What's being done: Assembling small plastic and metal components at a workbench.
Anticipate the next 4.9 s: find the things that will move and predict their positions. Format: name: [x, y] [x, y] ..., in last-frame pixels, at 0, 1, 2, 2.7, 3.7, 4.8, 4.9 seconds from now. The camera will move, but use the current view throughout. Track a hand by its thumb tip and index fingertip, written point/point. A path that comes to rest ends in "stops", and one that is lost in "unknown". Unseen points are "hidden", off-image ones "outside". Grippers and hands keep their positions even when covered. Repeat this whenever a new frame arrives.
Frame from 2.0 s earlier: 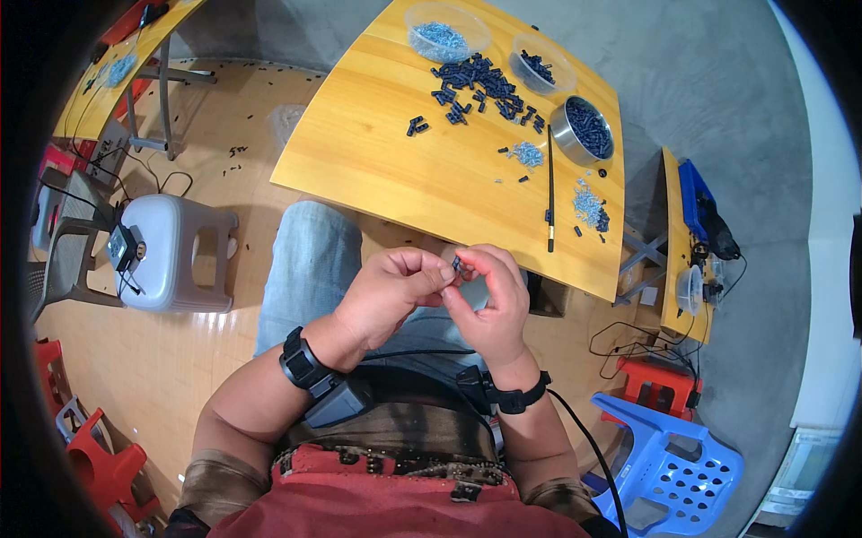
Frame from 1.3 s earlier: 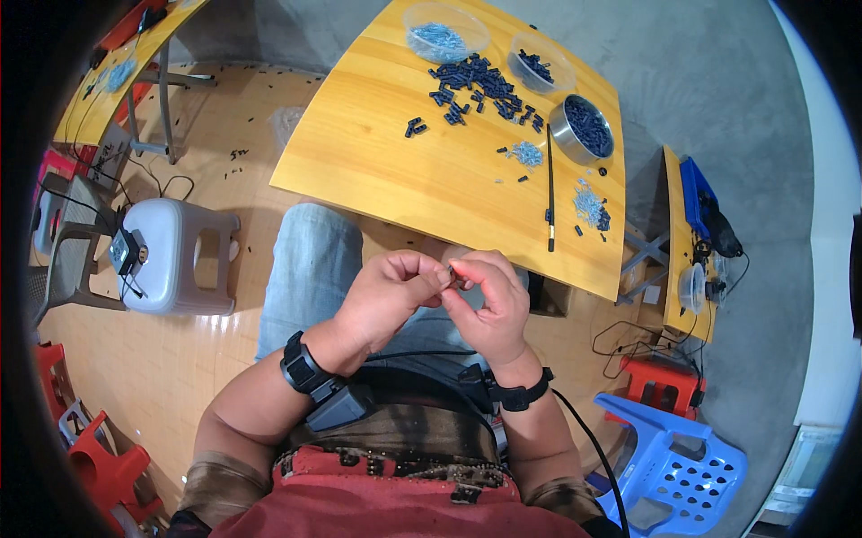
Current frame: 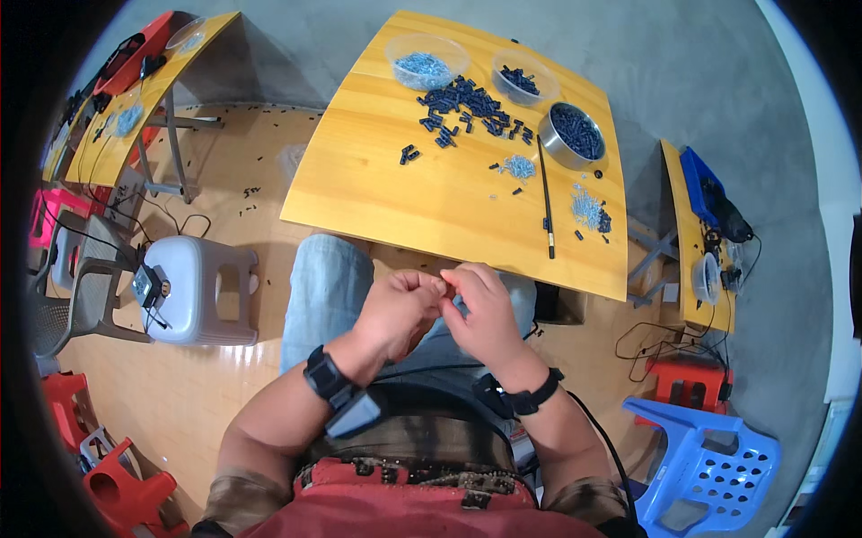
black plastic sleeve assembly: [446, 289] [451, 276] [454, 273] hidden hidden hidden hidden
left hand: [439, 285]/[444, 298] [445, 270]/[450, 280] [444, 267]/[449, 279] [454, 289]/[459, 296] [434, 282]/[444, 287] [372, 175]/[383, 177] [366, 175]/[378, 175]
right hand: [447, 303]/[448, 283] [449, 287]/[457, 284] [453, 285]/[458, 275] [551, 304]/[556, 298] [537, 174]/[542, 173] [445, 169]/[444, 166] [432, 164]/[430, 162]

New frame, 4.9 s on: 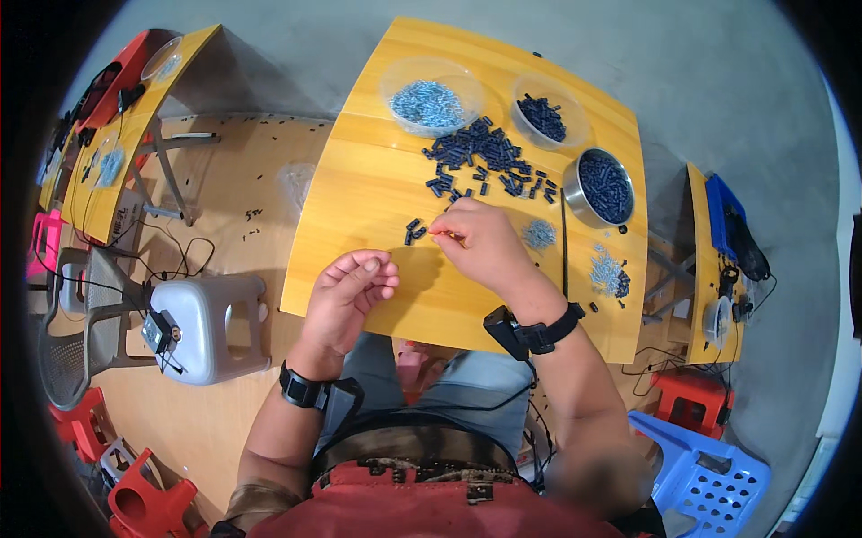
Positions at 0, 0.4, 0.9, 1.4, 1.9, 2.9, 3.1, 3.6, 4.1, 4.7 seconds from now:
black plastic sleeve: [419, 233] [416, 234] [434, 275] [452, 312] [461, 330] [458, 327] [455, 326] [452, 330] [449, 327] [456, 337]
left hand: [368, 263]/[381, 259] [370, 264]/[384, 260] [381, 259]/[387, 251] [435, 311]/[439, 308] [446, 331]/[452, 323] [427, 312]/[446, 326] [431, 316]/[447, 321] [438, 326]/[446, 320] [444, 338]/[450, 321] [448, 343]/[454, 329]
right hand: [442, 241]/[440, 238] [433, 234]/[428, 234] [446, 283]/[447, 273] [462, 318]/[462, 310] [469, 335]/[468, 324] [463, 334]/[467, 325] [462, 334]/[466, 324] [457, 339]/[463, 330] [454, 343]/[462, 324] [455, 350]/[461, 335]

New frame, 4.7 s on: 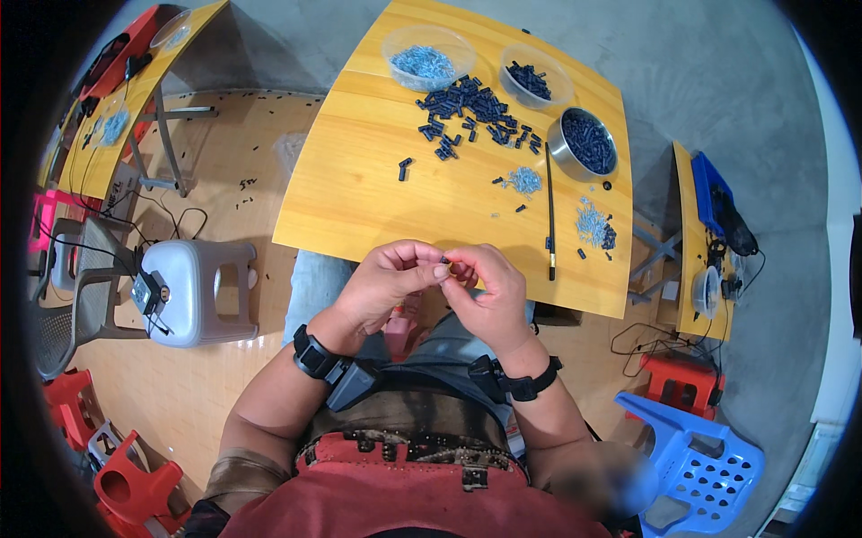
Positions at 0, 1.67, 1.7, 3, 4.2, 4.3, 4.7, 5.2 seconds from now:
black plastic sleeve: [444, 262] [444, 256] [444, 257] [450, 276] [448, 281] [452, 280] hidden hidden
tiny light blue insert: [494, 215] [492, 215] [491, 214] [454, 274] hidden hidden hidden hidden
left hand: [436, 271]/[442, 259] [434, 264]/[440, 258] [434, 265]/[441, 259] [448, 286]/[452, 282] [435, 272]/[444, 280] [441, 279]/[446, 285] [444, 281]/[446, 287] [437, 282]/[441, 280]
right hand: [444, 278]/[449, 259] [492, 224]/[494, 220] [490, 225]/[493, 222] [460, 273]/[462, 267] [449, 298]/[459, 278] [451, 299]/[460, 278] [453, 299]/[461, 284] [450, 295]/[454, 283]

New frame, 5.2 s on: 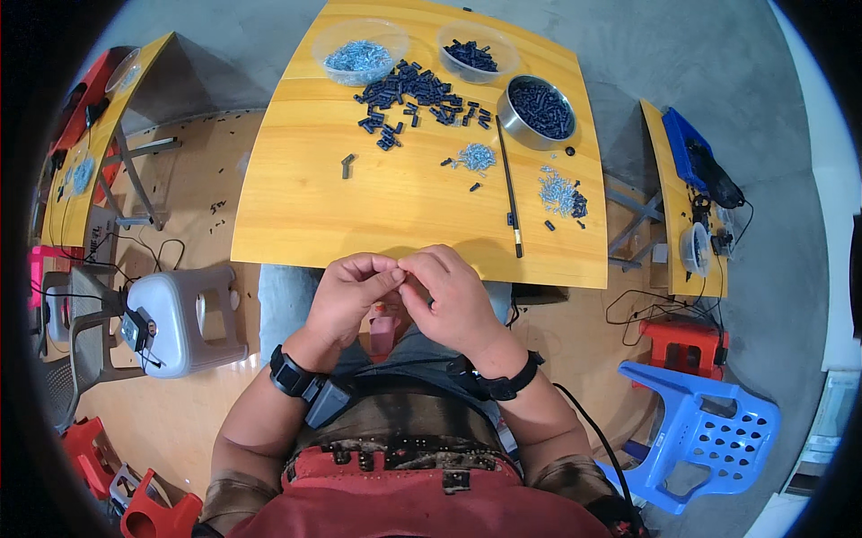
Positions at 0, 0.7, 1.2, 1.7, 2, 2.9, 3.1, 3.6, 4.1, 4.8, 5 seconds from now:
black plastic sleeve: hidden [395, 254] [394, 251] [402, 259] [403, 264] [409, 273] stops
small black plastic plug: [474, 187] hidden hidden [473, 201] [459, 213] [413, 267] [413, 267] [412, 264] [412, 262] [409, 268] [407, 266]
left hand: [394, 276]/[398, 273] [382, 257]/[388, 255] [386, 257]/[392, 257] [392, 266]/[399, 264] [395, 269]/[401, 267] [400, 282]/[406, 280] stops
right hand: [407, 288]/[407, 274] [478, 188]/[486, 196] [478, 197]/[482, 196] [477, 207]/[479, 201] [453, 220]/[456, 210] [418, 272]/[415, 259] stops

